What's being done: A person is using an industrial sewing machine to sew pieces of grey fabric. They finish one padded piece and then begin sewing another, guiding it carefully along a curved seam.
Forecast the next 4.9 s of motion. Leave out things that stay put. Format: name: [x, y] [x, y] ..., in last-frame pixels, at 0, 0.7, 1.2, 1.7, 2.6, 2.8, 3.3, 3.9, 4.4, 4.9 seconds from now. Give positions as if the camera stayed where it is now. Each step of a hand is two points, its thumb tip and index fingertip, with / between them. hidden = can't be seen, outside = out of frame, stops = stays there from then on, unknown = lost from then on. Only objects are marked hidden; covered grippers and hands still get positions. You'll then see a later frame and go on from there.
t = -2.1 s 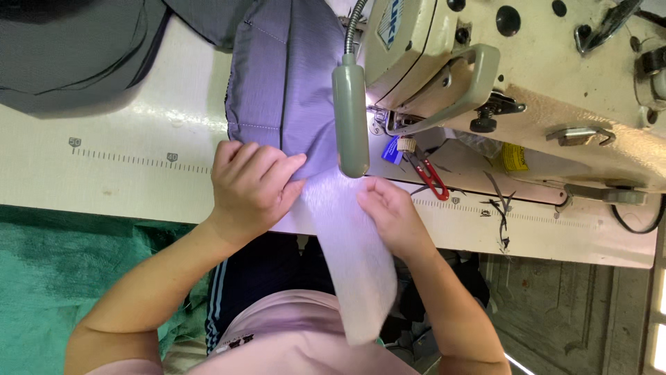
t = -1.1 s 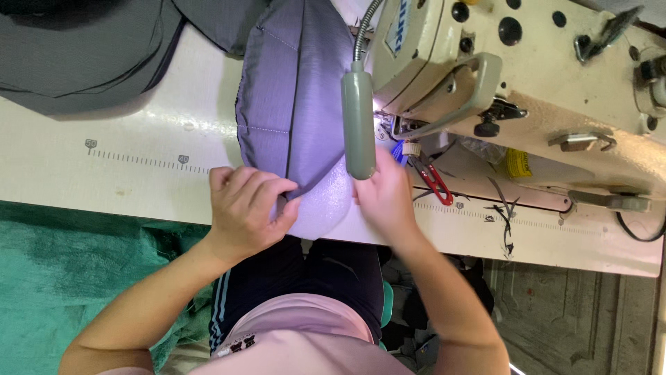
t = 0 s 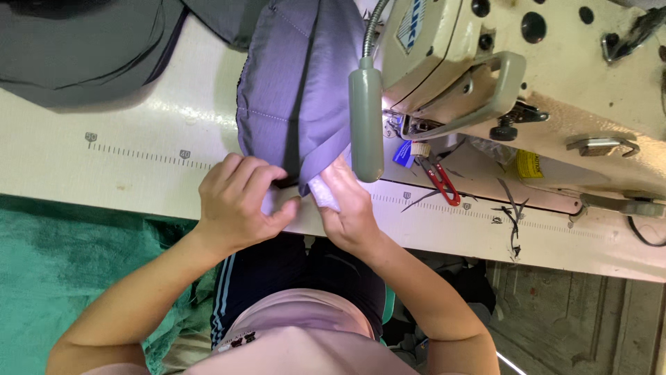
grey padded piece with blue label: [299, 92] [300, 87] [297, 81] [299, 89] [306, 84] [310, 83] [302, 86] stops
left hand: [297, 194]/[280, 175] [291, 177]/[269, 199] [300, 180]/[273, 195] [307, 193]/[285, 203] [341, 151]/[339, 148] [340, 146]/[332, 149] [322, 161]/[321, 154] [316, 214]/[314, 177] [303, 184]/[289, 170] [307, 181]/[282, 190]
right hand: [313, 190]/[306, 159] [339, 185]/[305, 148] [331, 183]/[310, 148] [328, 189]/[324, 166] [318, 216]/[328, 204] [322, 208]/[333, 204] [333, 198]/[350, 199] [343, 182]/[348, 181] [324, 184]/[330, 169] [322, 180]/[322, 175]

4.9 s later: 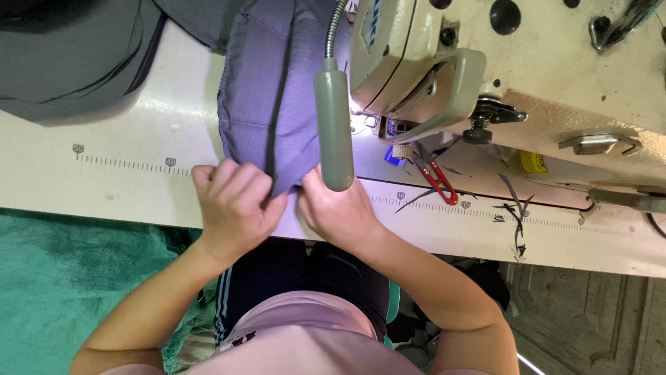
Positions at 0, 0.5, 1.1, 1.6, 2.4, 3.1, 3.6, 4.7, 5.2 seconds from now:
grey padded piece with blue label: [277, 89] [280, 89] [277, 89] [278, 90] [280, 88] [277, 87] [276, 87] [277, 83] [272, 76]
left hand: [289, 189]/[264, 199] [299, 192]/[268, 213] [297, 194]/[268, 210] [303, 203]/[275, 209] [309, 168]/[304, 159] [305, 160]/[289, 163] [308, 173]/[302, 172] [311, 175]/[307, 171] [324, 165]/[313, 162]
right hand: [308, 186]/[308, 180] [308, 184]/[304, 164] [322, 176]/[319, 157] [304, 184]/[304, 159] [312, 206]/[324, 195] [329, 193]/[337, 185] [335, 194]/[336, 182] [339, 188]/[335, 162] [341, 171]/[339, 144]

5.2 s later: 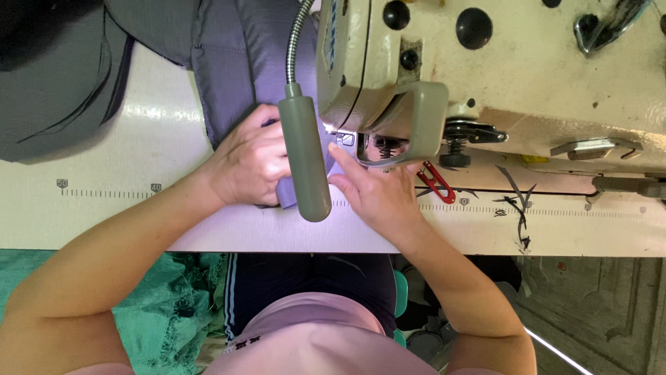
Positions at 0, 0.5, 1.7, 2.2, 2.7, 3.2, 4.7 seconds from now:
grey padded piece with blue label: [250, 83] [246, 74] [241, 66] [229, 66] [224, 64] [219, 63] [208, 65]
left hand: [312, 174]/[301, 171] [318, 160]/[311, 155] [312, 172]/[323, 157] [311, 167]/[323, 150] [310, 172]/[325, 154] [308, 166]/[331, 155] [304, 151]/[315, 143]
right hand: [333, 175]/[329, 147] [341, 168]/[338, 144] [336, 166]/[338, 171] [341, 167]/[349, 166] [341, 158]/[356, 150] [350, 167]/[355, 172] [329, 182]/[319, 161]

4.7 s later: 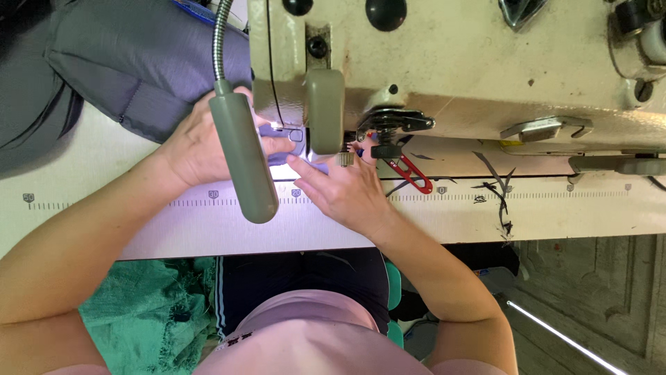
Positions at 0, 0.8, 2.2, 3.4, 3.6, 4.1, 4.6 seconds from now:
grey padded piece with blue label: [161, 71] [160, 74] [155, 78] [159, 96] [151, 101] [133, 113] [128, 192]
red thread snips: [412, 174] [412, 174] [412, 174] [412, 174] [412, 174] [380, 147] hidden
left hand: [274, 152]/[284, 142] [269, 156]/[287, 144] [278, 142]/[268, 143] [286, 126]/[266, 131] [287, 126]/[269, 131] [271, 129]/[257, 133] [246, 160]/[223, 97]
right hand: [300, 181]/[288, 161] [301, 182]/[291, 161] [300, 181]/[300, 157] [300, 179]/[294, 155] [318, 170]/[311, 154] [378, 162]/[390, 140] [363, 174]/[359, 157]

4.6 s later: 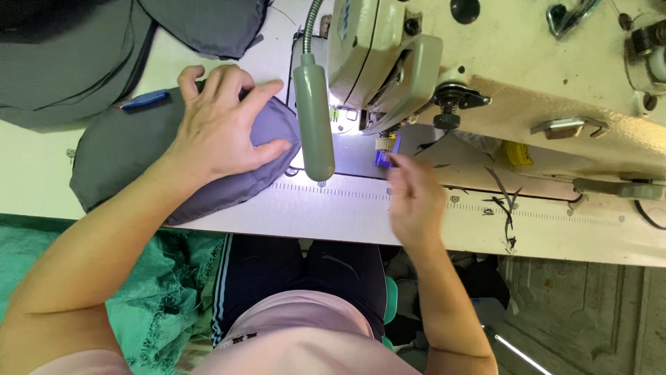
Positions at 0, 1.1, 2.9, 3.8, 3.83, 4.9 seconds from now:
grey padded piece with blue label: [177, 156] [192, 175] hidden hidden hidden hidden
grey quilted oval pad: [206, 18] [206, 18] [125, 84] [246, 194] [246, 193] hidden
flat grey fabric panel: [62, 65] [62, 65] hidden outside outside [196, 214]
left hand: [285, 145]/[276, 85] [306, 181]/[294, 103] outside/[12, 41] [103, 59]/[98, 54] [95, 60]/[97, 59] [139, 161]/[149, 145]
right hand: [392, 171]/[389, 156] [313, 168]/[326, 187] [331, 188]/[325, 173] [249, 224]/[260, 184] [249, 224]/[260, 184] [294, 179]/[303, 154]

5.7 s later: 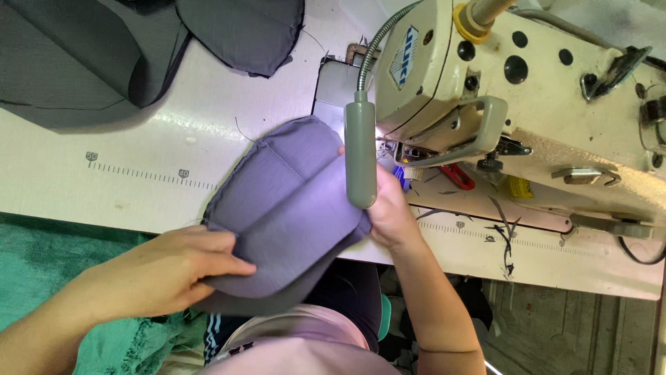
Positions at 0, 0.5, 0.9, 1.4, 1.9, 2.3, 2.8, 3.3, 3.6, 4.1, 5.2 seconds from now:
grey quilted oval pad: [273, 182] [290, 156] [259, 163] [233, 151] [232, 151] [228, 146] [234, 165] [234, 160] [233, 161] [237, 156] [252, 109]
flat grey fabric panel: [286, 237] [245, 217] [237, 197] [229, 191] [228, 186] [222, 182] [234, 207] [234, 198] [235, 197] [238, 194] [252, 156]
left hand: [210, 286]/[255, 269] [277, 194]/[295, 156] [263, 206]/[276, 150] [329, 162]/[333, 155] [330, 151]/[329, 149] [330, 154]/[313, 146] [335, 192]/[322, 186] [335, 185]/[322, 187] [336, 187]/[328, 189] [334, 189]/[336, 183] [341, 150]/[329, 145]
right hand: [354, 179]/[341, 158] [336, 204]/[341, 180] [323, 193]/[325, 171] [326, 189]/[329, 191] [330, 182]/[332, 189] [328, 176]/[331, 186] [339, 220]/[360, 190] [340, 215]/[338, 200] [341, 214]/[340, 209] [328, 226]/[344, 196] [342, 177]/[351, 148]

